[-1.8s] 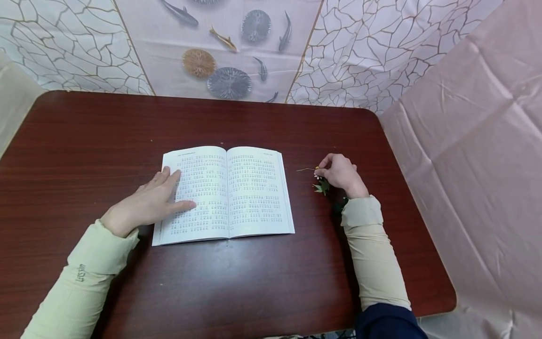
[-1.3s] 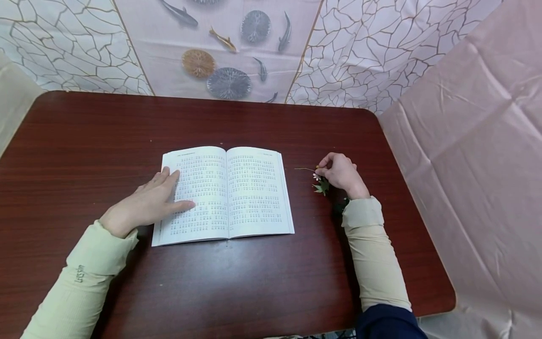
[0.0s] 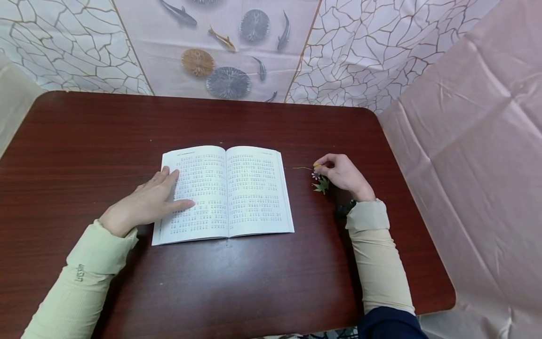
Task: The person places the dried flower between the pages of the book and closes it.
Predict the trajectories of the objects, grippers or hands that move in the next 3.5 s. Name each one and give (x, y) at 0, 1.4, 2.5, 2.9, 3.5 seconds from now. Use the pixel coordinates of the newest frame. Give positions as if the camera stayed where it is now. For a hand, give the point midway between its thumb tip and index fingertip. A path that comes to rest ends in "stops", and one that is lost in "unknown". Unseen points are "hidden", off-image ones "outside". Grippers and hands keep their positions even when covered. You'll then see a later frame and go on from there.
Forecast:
yellow dried flower: (317, 167) (300, 172) (288, 175) (285, 177) (281, 180)
right hand: (321, 168) (305, 171) (294, 172) (291, 173) (287, 176)

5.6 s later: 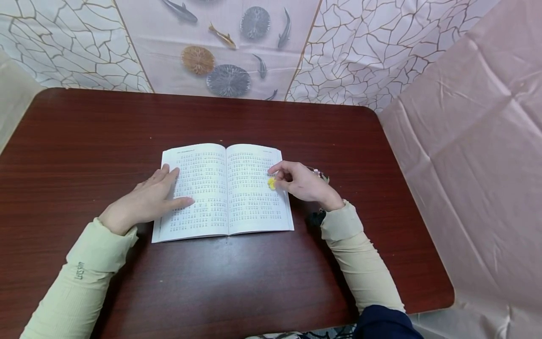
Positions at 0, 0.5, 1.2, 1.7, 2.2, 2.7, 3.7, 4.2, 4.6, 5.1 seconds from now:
right hand: (277, 179) (277, 181) (278, 181) (277, 182) (277, 182) (275, 180) (273, 185) (273, 182) (277, 178) (306, 166)

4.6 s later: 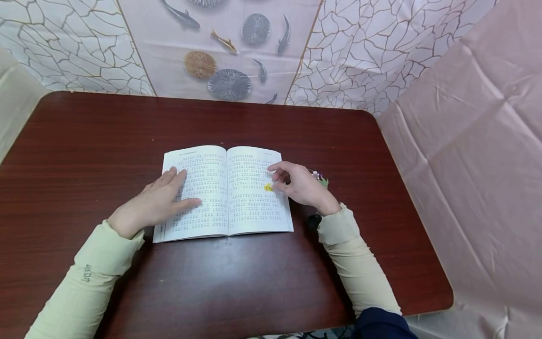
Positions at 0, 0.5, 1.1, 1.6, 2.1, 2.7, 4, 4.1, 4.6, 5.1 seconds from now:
right hand: (277, 179) (305, 168) (323, 167) (334, 169) (335, 175) (333, 183) (333, 186) (333, 186) (331, 185) (331, 182)

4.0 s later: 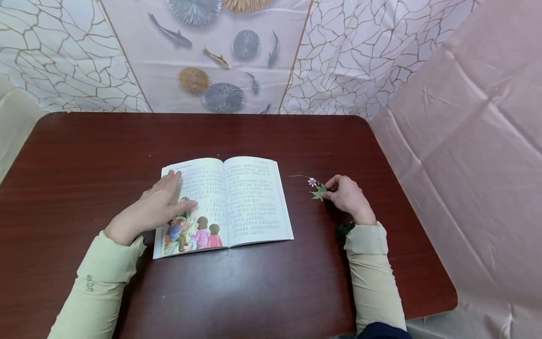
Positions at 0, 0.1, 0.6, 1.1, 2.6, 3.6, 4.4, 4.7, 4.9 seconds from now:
green dried maple leaf: (319, 193) (319, 192) (317, 193) (318, 193) (306, 183) (295, 186) (288, 187) (285, 187) (283, 187)
right hand: (329, 191) (329, 191) (327, 190) (327, 187) (312, 180) (301, 181) (296, 181) (293, 181) (291, 182)

